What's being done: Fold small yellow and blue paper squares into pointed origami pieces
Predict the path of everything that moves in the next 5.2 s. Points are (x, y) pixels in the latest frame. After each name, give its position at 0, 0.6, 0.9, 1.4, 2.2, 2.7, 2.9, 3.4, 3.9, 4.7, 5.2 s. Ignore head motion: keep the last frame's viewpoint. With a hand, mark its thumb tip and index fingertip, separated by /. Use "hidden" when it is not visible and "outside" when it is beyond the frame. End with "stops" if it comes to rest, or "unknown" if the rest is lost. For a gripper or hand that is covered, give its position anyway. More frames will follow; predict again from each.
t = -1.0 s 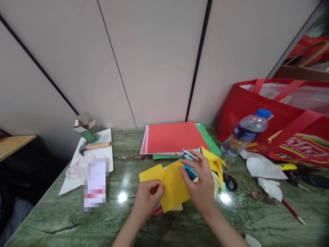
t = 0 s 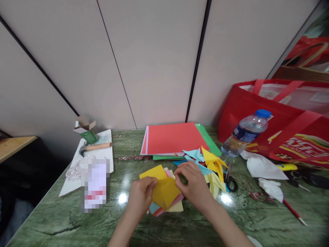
folded yellow paper square: (166, 192) (167, 193) (168, 186) (163, 184) (158, 185) (157, 186) (157, 185) (158, 181) (164, 167) (158, 164) (154, 165)
left hand: (158, 182)/(162, 185) (158, 183)/(164, 181) (148, 174)/(150, 174) (160, 178)/(159, 171) (153, 174)/(153, 171) (153, 174)/(153, 170) (153, 175)/(153, 171) (150, 170)/(154, 165) (169, 184)/(169, 176) (164, 180)/(162, 173) (161, 177)/(158, 171)
right hand: (178, 175)/(175, 177) (171, 179)/(168, 182) (175, 173)/(172, 176) (174, 174)/(171, 175) (169, 194)/(167, 189) (167, 211)/(165, 204) (167, 214)/(166, 202) (166, 196)/(171, 186) (169, 179)/(176, 180) (169, 177)/(167, 176) (170, 177)/(169, 174)

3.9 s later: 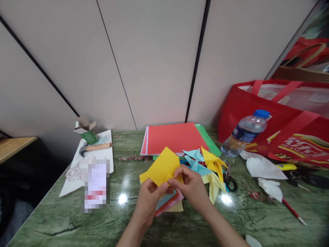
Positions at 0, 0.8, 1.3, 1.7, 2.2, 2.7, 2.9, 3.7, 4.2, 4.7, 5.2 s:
folded yellow paper square: (164, 167) (158, 165) (154, 165) (153, 165) (153, 166) (153, 166) (153, 167) (152, 169) (151, 171) stops
left hand: (169, 184)/(169, 176) (164, 180)/(162, 173) (161, 177)/(158, 171) (161, 177)/(157, 171) (160, 177)/(157, 171) (161, 178)/(158, 172) (161, 178)/(158, 170) (161, 179)/(158, 172) (160, 178)/(156, 171) (159, 177)/(154, 171) (157, 176)/(152, 170)
right hand: (169, 179)/(176, 180) (169, 177)/(167, 176) (170, 177)/(169, 175) (169, 178)/(167, 174) (168, 180)/(167, 174) (169, 178)/(168, 175) (169, 180)/(165, 175) (168, 182)/(162, 177) (167, 183)/(160, 178) (165, 185)/(161, 180) (161, 187)/(166, 177)

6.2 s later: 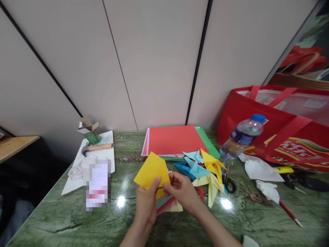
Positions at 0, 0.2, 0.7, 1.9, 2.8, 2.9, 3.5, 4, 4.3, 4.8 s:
folded yellow paper square: (153, 172) (152, 173) (154, 172) (159, 167) (160, 168) (160, 167) (161, 166) (160, 168) (161, 169) (158, 167)
left hand: (160, 177)/(157, 173) (161, 177)/(158, 173) (162, 179)/(159, 178) (165, 180)/(162, 176) (166, 181)/(161, 178) (166, 180)/(162, 177) (163, 178)/(160, 172) (165, 180)/(163, 178) (167, 180)/(164, 178) (164, 179)/(161, 176)
right hand: (162, 184)/(166, 184) (162, 185)/(165, 184) (162, 184)/(166, 187) (165, 179)/(170, 183) (167, 177)/(171, 182) (167, 177)/(171, 182) (168, 176)/(172, 181) (167, 179)/(171, 181) (166, 185)/(166, 177) (168, 182)/(170, 180)

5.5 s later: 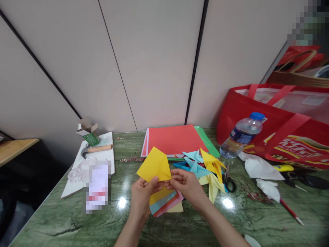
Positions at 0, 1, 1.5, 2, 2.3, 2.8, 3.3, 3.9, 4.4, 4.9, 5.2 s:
folded yellow paper square: (155, 166) (155, 167) (157, 170) (164, 170) (164, 181) (168, 189) (175, 194) (176, 192) (178, 207) (174, 203) (174, 204)
left hand: (160, 177)/(158, 175) (154, 173)/(155, 179) (153, 172)/(153, 169) (165, 190)/(157, 166) (158, 186)/(166, 178) (158, 177)/(157, 175) (164, 183)/(166, 177) (163, 183)/(168, 178) (169, 190)/(172, 188) (167, 183)/(168, 190) (167, 182)/(169, 188)
right hand: (167, 180)/(167, 176) (169, 176)/(168, 175) (168, 178)/(165, 174) (172, 174)/(169, 171) (171, 177)/(166, 175) (170, 179)/(169, 172) (174, 178)/(169, 174) (180, 169)/(176, 173) (171, 192)/(169, 187) (170, 188)/(169, 185) (170, 191)/(166, 187)

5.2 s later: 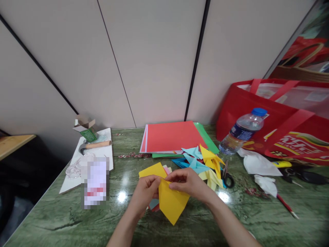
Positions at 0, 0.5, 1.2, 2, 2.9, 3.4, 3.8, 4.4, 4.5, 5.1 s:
folded yellow paper square: (172, 200) (171, 199) (172, 205) (175, 193) (177, 195) (177, 194) (175, 184) (173, 182) stops
left hand: (165, 178)/(168, 184) (166, 178)/(168, 183) (165, 183)/(164, 186) (163, 181)/(162, 179) (164, 182)/(165, 182) (168, 185)/(167, 188) (165, 180)/(167, 184) (164, 179)/(165, 183) (165, 180)/(166, 183) (163, 181)/(168, 183)
right hand: (168, 187)/(165, 183) (168, 190)/(167, 186) (168, 189)/(165, 186) (174, 180)/(169, 179) (174, 183)/(170, 179) (173, 187)/(167, 174) (173, 178)/(171, 166) (171, 174)/(171, 174) (170, 173)/(173, 176) (171, 186)/(170, 174)

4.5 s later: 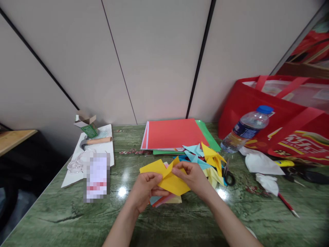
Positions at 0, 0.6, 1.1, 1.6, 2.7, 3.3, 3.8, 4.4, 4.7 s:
folded yellow paper square: (174, 179) (172, 177) (175, 183) (176, 182) (176, 184) (176, 184) (176, 184) (176, 197) (175, 192)
left hand: (166, 176)/(166, 180) (163, 177)/(169, 179) (168, 181)/(169, 188) (168, 182)/(171, 187) (169, 185)/(168, 192) (169, 185)/(167, 191) (170, 185)/(166, 191) (172, 188)/(171, 192) (170, 184)/(171, 181)
right hand: (171, 170)/(174, 173) (172, 183)/(171, 171) (172, 172)/(176, 177) (173, 169)/(179, 176) (176, 171)/(180, 176) (176, 172)/(180, 176) (177, 172)/(180, 163) (173, 185)/(171, 187) (173, 180)/(173, 181)

